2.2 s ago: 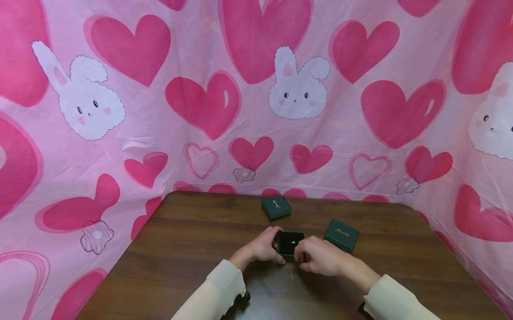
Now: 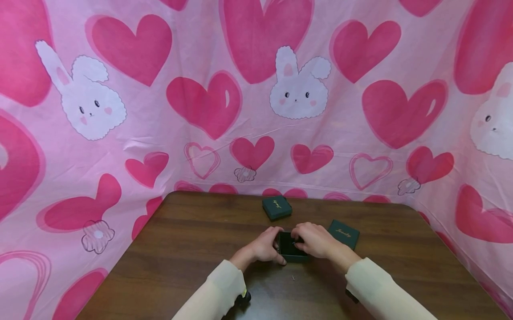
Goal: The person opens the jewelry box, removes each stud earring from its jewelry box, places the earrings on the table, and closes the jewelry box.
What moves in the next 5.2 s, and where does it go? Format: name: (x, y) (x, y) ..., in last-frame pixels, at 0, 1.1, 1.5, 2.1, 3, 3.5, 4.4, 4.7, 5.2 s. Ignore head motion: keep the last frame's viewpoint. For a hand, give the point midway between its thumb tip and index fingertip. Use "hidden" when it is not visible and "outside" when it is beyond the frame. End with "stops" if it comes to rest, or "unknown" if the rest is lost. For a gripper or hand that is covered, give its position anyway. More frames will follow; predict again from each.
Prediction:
right hand: (294, 246) (293, 247) (293, 247) (295, 245) (296, 245) (299, 246) (301, 251) (301, 253) (300, 256)

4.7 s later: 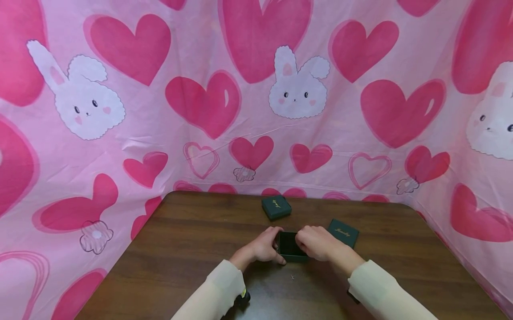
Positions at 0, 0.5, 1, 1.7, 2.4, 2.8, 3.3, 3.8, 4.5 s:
right hand: (300, 252) (300, 256) (300, 252) (300, 254) (302, 259) (301, 264) (300, 270) (298, 279) (300, 282)

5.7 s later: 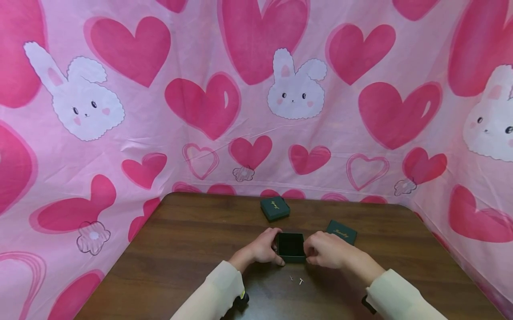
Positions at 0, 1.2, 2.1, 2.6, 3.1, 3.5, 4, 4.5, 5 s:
dark green jewelry box lid: (342, 233) (342, 233) (335, 234) (336, 234) (334, 235) (329, 236) (323, 237) (318, 239) (313, 240)
right hand: (309, 264) (330, 246) (337, 243) (336, 238) (335, 238) (330, 239) (323, 240) (318, 241) (313, 242)

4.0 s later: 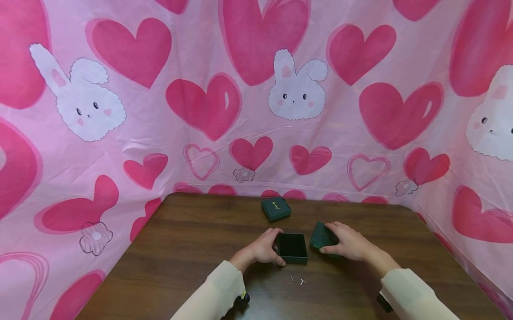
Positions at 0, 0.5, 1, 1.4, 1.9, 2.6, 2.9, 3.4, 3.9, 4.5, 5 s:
dark green jewelry box lid: (325, 237) (320, 239) (314, 241) (309, 242) (304, 245) (297, 246) (293, 245) stops
right hand: (324, 240) (319, 241) (314, 243) (309, 244) (303, 248) (295, 247) (290, 248) (287, 248) stops

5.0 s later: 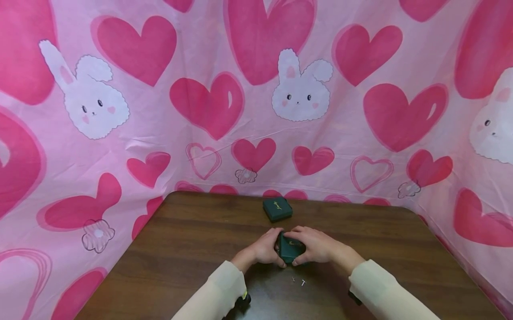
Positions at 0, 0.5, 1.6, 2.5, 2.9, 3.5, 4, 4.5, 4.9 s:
dark green jewelry box base: (289, 260) (289, 260) (295, 261) (311, 250) (326, 237) (345, 227) (349, 225) (355, 229) (355, 229)
dark green jewelry box lid: (293, 246) (292, 248) (295, 247) (311, 237) (326, 226) (347, 218) (351, 218) stops
left hand: (286, 249) (286, 251) (286, 249) (286, 241) (279, 228) (277, 214) stops
right hand: (288, 252) (288, 252) (293, 252) (308, 241) (325, 231) (348, 223) (353, 225) stops

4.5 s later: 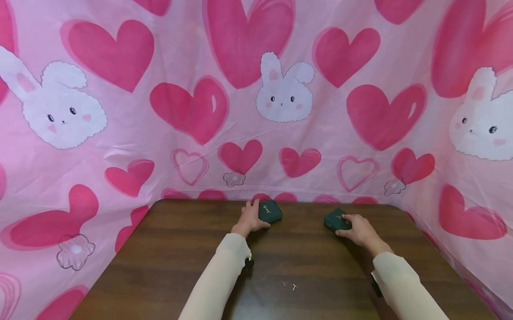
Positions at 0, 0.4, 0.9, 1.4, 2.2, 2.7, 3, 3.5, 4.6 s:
dark green jewelry box with gold lettering: (269, 212) (269, 213) (269, 215) (270, 219) (274, 228) (275, 234) (275, 237) (278, 243) (279, 250)
left hand: (265, 213) (265, 216) (264, 218) (265, 223) (269, 231) (269, 237) (270, 240) (275, 246) (275, 254)
right hand: (342, 227) (342, 227) (342, 226) (343, 226) (332, 234) (310, 239) (293, 241) (282, 247) (278, 255)

